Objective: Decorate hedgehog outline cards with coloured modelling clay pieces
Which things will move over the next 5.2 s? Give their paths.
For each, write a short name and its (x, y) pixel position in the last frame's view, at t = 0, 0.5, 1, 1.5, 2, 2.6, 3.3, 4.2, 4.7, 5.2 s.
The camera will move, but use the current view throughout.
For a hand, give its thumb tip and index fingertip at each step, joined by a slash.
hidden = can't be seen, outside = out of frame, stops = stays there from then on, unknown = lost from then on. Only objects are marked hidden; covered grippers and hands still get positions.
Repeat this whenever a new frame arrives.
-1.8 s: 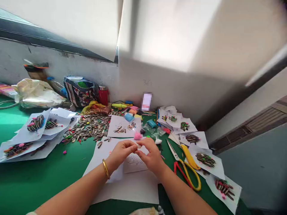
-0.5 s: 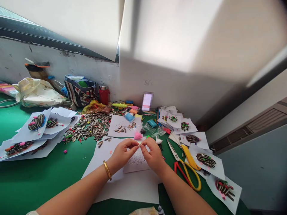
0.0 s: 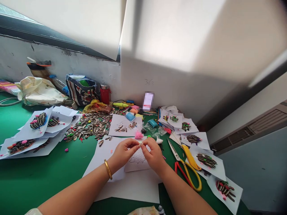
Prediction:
left hand: (141, 146)/(140, 146) (141, 145)/(139, 148) (140, 146)/(138, 150) (141, 147)/(140, 151) (139, 146)/(138, 151) (141, 147)/(139, 151) (139, 146)/(138, 148) (142, 147)/(140, 152) stops
right hand: (143, 145)/(142, 149) (143, 145)/(142, 149) (140, 149)/(139, 140) (138, 150)/(137, 147) (139, 148)/(138, 144) (138, 149)/(137, 147) (142, 146)/(142, 147) (140, 150)/(138, 148) (141, 149)/(138, 148) (141, 150)/(139, 140)

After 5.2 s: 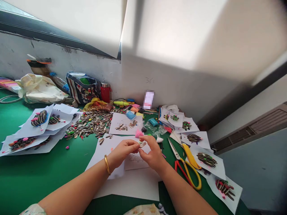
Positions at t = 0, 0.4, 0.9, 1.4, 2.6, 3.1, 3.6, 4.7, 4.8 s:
small white clay piece: (142, 143) (141, 142) (140, 142) (140, 141) (140, 142) (134, 137) (133, 145) stops
left hand: (141, 145)/(141, 150) (141, 144)/(141, 147) (141, 144)/(140, 146) (141, 144)/(139, 145) (142, 143)/(140, 146) (137, 138)/(134, 136) (134, 147)/(133, 145) (132, 148)/(132, 146) (132, 147)/(131, 145)
right hand: (141, 148)/(140, 139) (143, 144)/(143, 146) (143, 144)/(143, 145) (143, 145)/(142, 145) (141, 146)/(140, 148) (139, 156)/(136, 151) (140, 154)/(137, 153) (140, 152)/(133, 148) (140, 152)/(132, 147)

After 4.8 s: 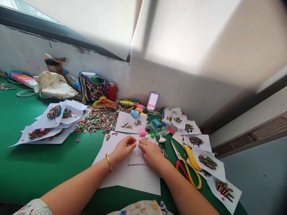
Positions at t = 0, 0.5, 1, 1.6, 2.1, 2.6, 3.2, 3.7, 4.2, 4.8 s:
small white clay piece: (137, 143) (137, 144) (138, 150) (138, 154) stops
left hand: (137, 144)/(136, 142) (136, 144)/(135, 144) (136, 150)/(136, 151) (134, 150)/(137, 151) (135, 150)/(139, 152) (135, 151)/(139, 152) (136, 151)/(138, 153) (133, 153)/(138, 156) (133, 153)/(139, 156) (131, 149)/(135, 151)
right hand: (143, 149)/(136, 144) (143, 146)/(138, 142) (141, 149)/(141, 149) (140, 150)/(139, 151) (144, 150)/(141, 153) (143, 153)/(139, 155) (143, 153)/(138, 153) (144, 154)/(137, 152) stops

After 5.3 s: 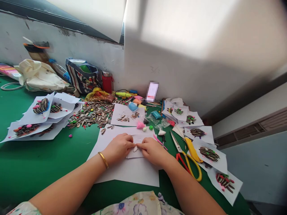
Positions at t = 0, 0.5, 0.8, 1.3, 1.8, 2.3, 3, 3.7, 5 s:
small white clay piece: (135, 149) (135, 149) (135, 149) (135, 148) (135, 148) (136, 147) (139, 136) (142, 123) (140, 132)
hedgehog outline card: (138, 149) (138, 149) (138, 149) (138, 149) (138, 149) (138, 149) (141, 132) (145, 116) (143, 124)
left hand: (132, 146)/(135, 149) (132, 145)/(136, 147) (132, 144)/(136, 143) (135, 150)/(135, 145) (134, 150)/(135, 145) (133, 143)/(135, 137) (130, 132)/(131, 133) (130, 118)/(127, 119) (140, 131)/(141, 131)
right hand: (142, 148)/(135, 148) (141, 150)/(135, 148) (142, 151)/(134, 147) (143, 152)/(135, 151) (144, 153)/(135, 154) (146, 146)/(138, 140) (146, 136)/(149, 123) (153, 122)/(153, 125) (142, 132)/(139, 127)

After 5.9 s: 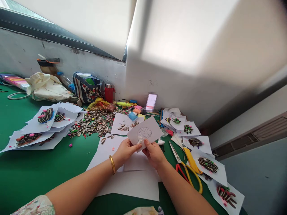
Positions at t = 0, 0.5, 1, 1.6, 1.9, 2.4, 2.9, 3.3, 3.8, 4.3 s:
left hand: (144, 144)/(142, 139) (145, 147)/(146, 142) (144, 147)/(145, 145) (143, 143)/(143, 138) (141, 141)/(142, 136) (141, 140)/(142, 136) (141, 141)/(142, 135) (139, 139)/(140, 135) (140, 142)/(143, 138) (142, 142)/(142, 138)

